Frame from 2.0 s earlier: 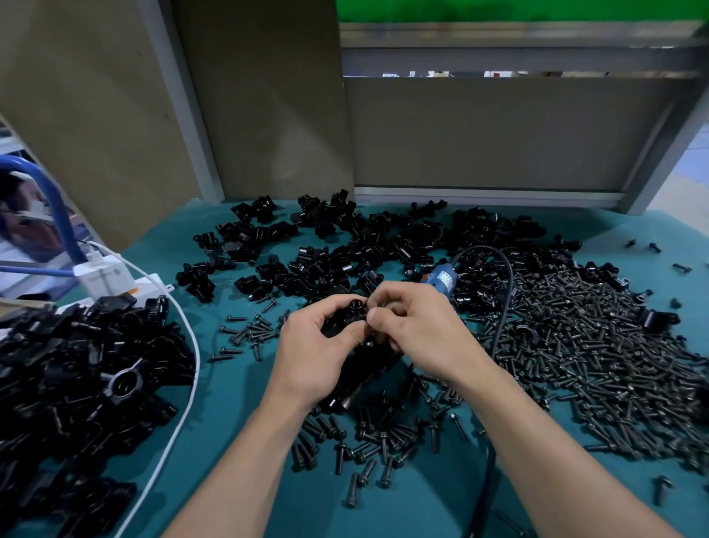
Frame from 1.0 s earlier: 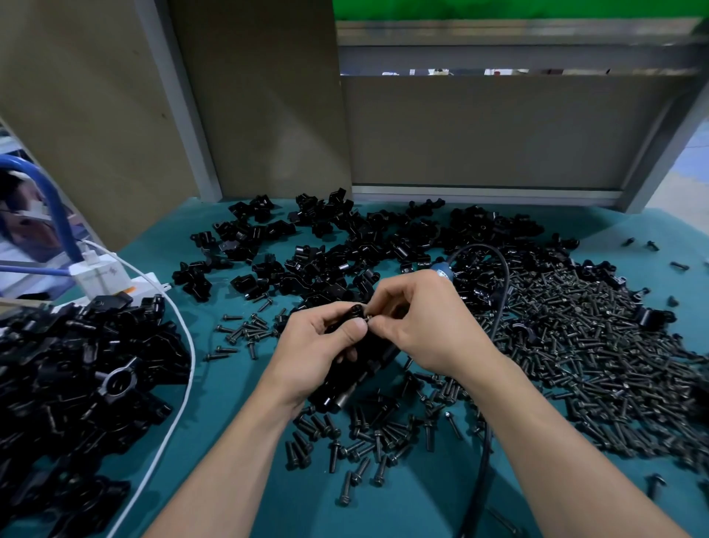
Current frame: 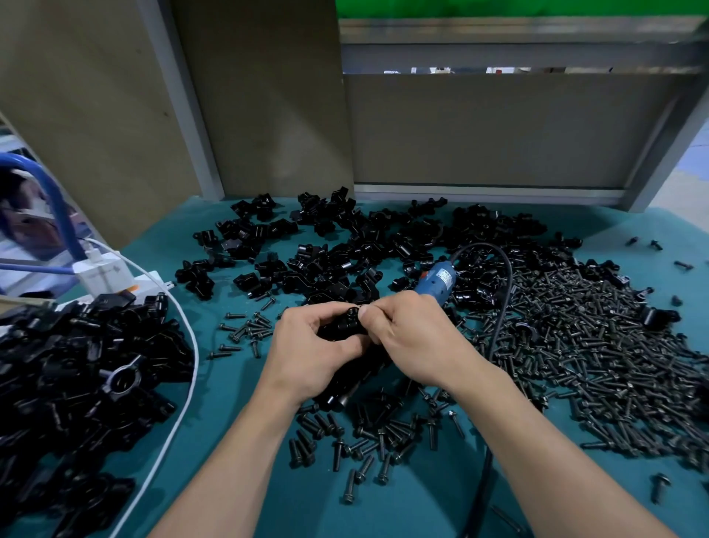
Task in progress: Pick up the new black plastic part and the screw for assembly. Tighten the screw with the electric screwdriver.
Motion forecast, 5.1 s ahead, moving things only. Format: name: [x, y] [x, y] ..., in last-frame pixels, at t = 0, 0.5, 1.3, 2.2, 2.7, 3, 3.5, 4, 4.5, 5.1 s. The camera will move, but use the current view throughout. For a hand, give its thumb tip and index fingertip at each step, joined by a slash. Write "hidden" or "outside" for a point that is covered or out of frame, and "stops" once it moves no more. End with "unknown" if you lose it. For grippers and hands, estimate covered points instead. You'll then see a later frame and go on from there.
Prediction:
blue electric screwdriver: [433, 287] [433, 287] [433, 287] [433, 287] [433, 287] [433, 287] [390, 309] [393, 321] [428, 306] [479, 275]
black plastic clamp part: [342, 325] [342, 325] [346, 324] [346, 328] [345, 329] [331, 318] [323, 317] [316, 318] [339, 327] [357, 334]
dark metal screw: hidden hidden hidden hidden hidden [338, 305] [322, 305] [330, 308] [339, 311] [371, 324]
left hand: [372, 339]/[376, 311] [373, 339]/[371, 318] [374, 342]/[367, 314] [368, 346]/[367, 328] [371, 348]/[370, 326] [351, 331]/[345, 309] [344, 326]/[341, 316] [337, 312]/[340, 308] [361, 334]/[359, 330] [372, 348]/[364, 333]
right hand: [360, 307]/[381, 344] [363, 319]/[369, 335] [365, 307]/[372, 330] [362, 307]/[382, 337] [357, 307]/[377, 339] [409, 300]/[424, 334] [382, 318]/[411, 324] [387, 307]/[419, 310] [431, 273]/[430, 270] [455, 254]/[472, 256]

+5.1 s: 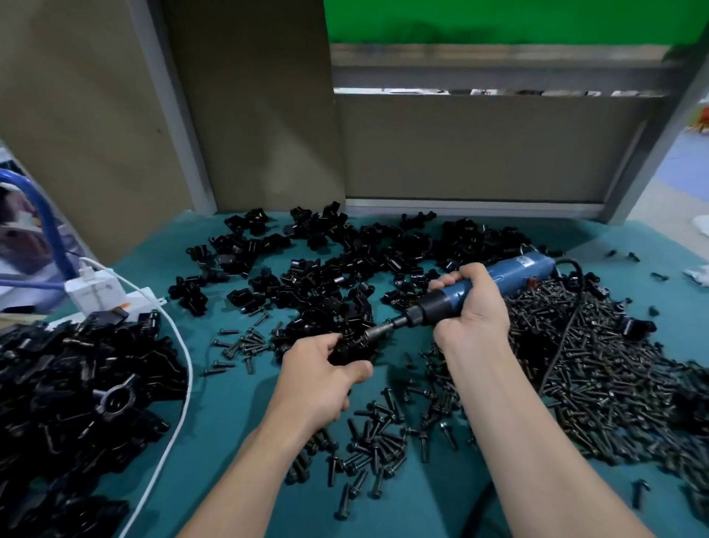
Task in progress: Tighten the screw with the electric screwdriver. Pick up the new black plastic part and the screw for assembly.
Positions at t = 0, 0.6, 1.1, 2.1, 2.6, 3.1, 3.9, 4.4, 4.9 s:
blue electric screwdriver: [465, 294] [465, 278] [461, 277] [449, 282] [444, 283] [444, 272] [427, 308] [411, 316] [411, 316]
black plastic clamp part: [350, 348] [341, 348] [340, 351] [336, 352] [331, 350] [336, 357] [306, 342] [323, 332] [354, 347]
left hand: [365, 362]/[357, 348] [358, 360]/[353, 354] [355, 365]/[348, 360] [343, 368]/[343, 350] [351, 356]/[338, 338] [360, 373]/[352, 357] [334, 342]/[332, 335] [348, 342]/[343, 332] [375, 368]/[368, 350]
right hand: [444, 269]/[460, 270] [441, 258]/[462, 253] [432, 260]/[455, 258] [421, 264]/[444, 260] [415, 266]/[439, 261] [413, 259]/[435, 245] [429, 295]/[434, 284] [419, 382]/[421, 385] [404, 361]/[406, 362]

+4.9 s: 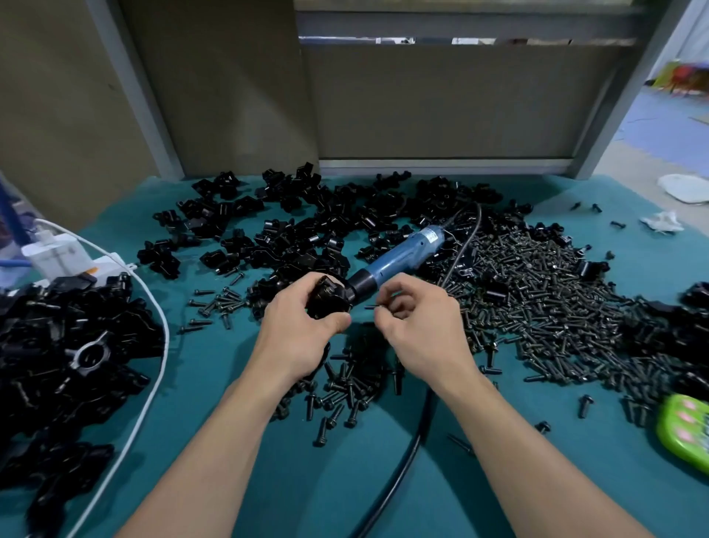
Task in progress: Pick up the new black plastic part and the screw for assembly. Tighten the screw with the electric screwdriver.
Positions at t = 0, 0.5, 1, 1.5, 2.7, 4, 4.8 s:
black plastic clamp part: [328, 297] [337, 302] [341, 304] [343, 310] [340, 309] [344, 310] [288, 291]
left hand: [349, 316]/[341, 298] [356, 326]/[352, 308] [359, 328]/[358, 309] [365, 333]/[368, 306] [361, 335]/[359, 313] [366, 331]/[365, 308] [309, 294]/[302, 284]
right hand: [377, 307]/[378, 307] [364, 314]/[367, 311] [369, 310]/[370, 307] [372, 287]/[385, 328] [371, 309]/[366, 316] [377, 305]/[375, 319] [363, 260]/[385, 267]

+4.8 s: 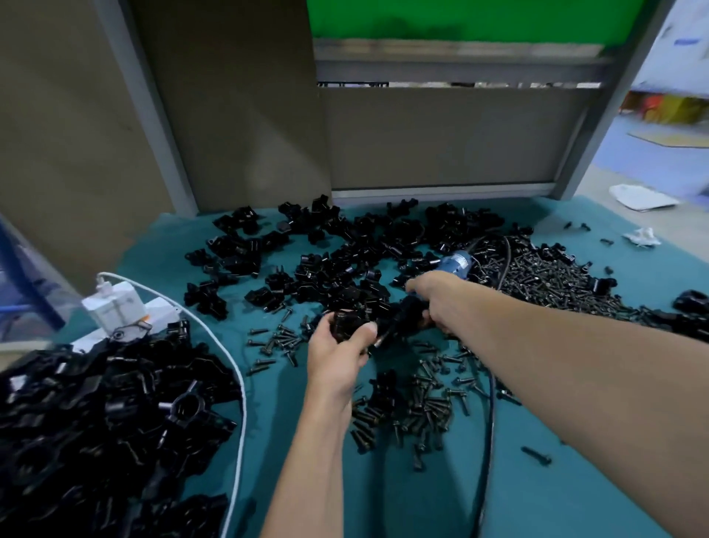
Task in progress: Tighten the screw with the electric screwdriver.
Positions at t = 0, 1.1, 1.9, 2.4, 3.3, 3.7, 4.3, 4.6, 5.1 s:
blue electric screwdriver: [425, 294] [466, 259] [467, 259] [469, 252] [464, 260] [466, 264] [477, 257] [472, 260] [462, 271]
black plastic clamp part: [350, 325] [370, 337] [375, 343] [378, 343] [373, 343] [371, 339] [344, 328] [365, 332] [340, 329]
left hand: [371, 327]/[361, 317] [369, 325]/[376, 335] [383, 331]/[387, 335] [384, 332]/[389, 343] [379, 333]/[385, 338] [379, 325]/[380, 334] [354, 344]/[353, 307] [358, 364]/[376, 327] [332, 340]/[370, 314]
right hand: [404, 289]/[420, 293] [439, 244]/[447, 241] [438, 250]/[451, 247] [437, 245]/[451, 236] [437, 251]/[449, 242] [437, 252]/[450, 246] [446, 250]/[457, 237] [436, 258]/[448, 245] [430, 264]/[439, 258]

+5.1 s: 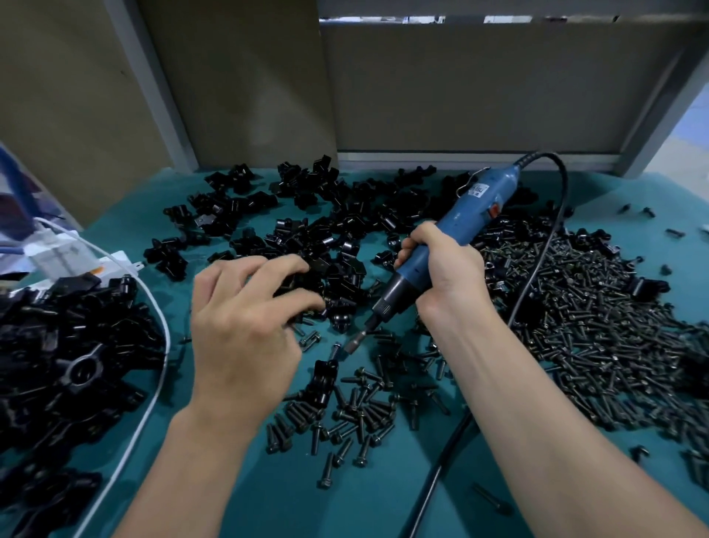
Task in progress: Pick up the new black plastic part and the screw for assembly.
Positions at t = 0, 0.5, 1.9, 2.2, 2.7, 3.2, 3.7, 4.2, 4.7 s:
blue electric screwdriver: [435, 251] [429, 266] stops
black plastic clamp part: [285, 306] [259, 300] [287, 297] [284, 297] [295, 298] [318, 305] [319, 305] [323, 308] [327, 303]
dark metal screw: hidden hidden [373, 332] [373, 332] [377, 293] [353, 299] [351, 294] [345, 301] hidden
left hand: [261, 318]/[308, 293] [255, 285]/[259, 279] [314, 308]/[304, 285] [312, 307]/[301, 281] [322, 312]/[312, 284] [351, 329]/[339, 295] [353, 326]/[345, 295] [353, 329]/[350, 298] [353, 320]/[353, 288]
right hand: [405, 240]/[419, 234] [421, 258]/[438, 248] [383, 331]/[368, 328] [396, 338]/[378, 336] [383, 300]/[384, 298] [356, 301]/[358, 289] [361, 288]/[354, 282] [350, 302]/[347, 303] [348, 288]/[366, 322]

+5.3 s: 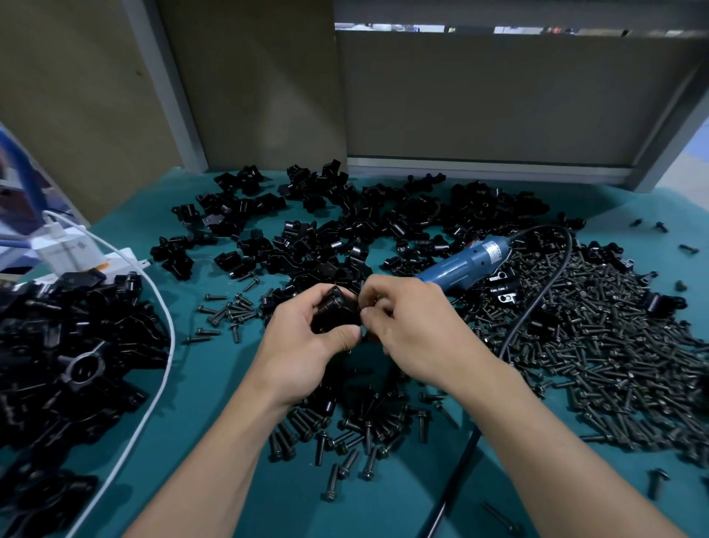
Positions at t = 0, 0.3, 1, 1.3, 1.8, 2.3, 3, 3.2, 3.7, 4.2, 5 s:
black plastic clamp part: [337, 310] [335, 307] [344, 310] [342, 310] [340, 311] [341, 310] [335, 324] [332, 322] [330, 327] [333, 333] [335, 331]
left hand: [358, 332]/[366, 306] [358, 328]/[364, 299] [365, 332]/[371, 304] [365, 331]/[368, 303] [366, 333]/[368, 302] [366, 330]/[368, 303] [347, 312]/[349, 314] [343, 311]/[346, 319] [328, 308]/[340, 313] [335, 315]/[346, 325] [337, 307]/[347, 316]
right hand: [362, 305]/[367, 319] [360, 297]/[369, 320] [366, 294]/[374, 322] [365, 287]/[378, 323] [364, 291]/[382, 332] [366, 292]/[381, 335] [354, 308]/[357, 327] [351, 303]/[366, 339] [348, 314]/[352, 328] [359, 323]/[347, 338] [344, 303]/[368, 348]

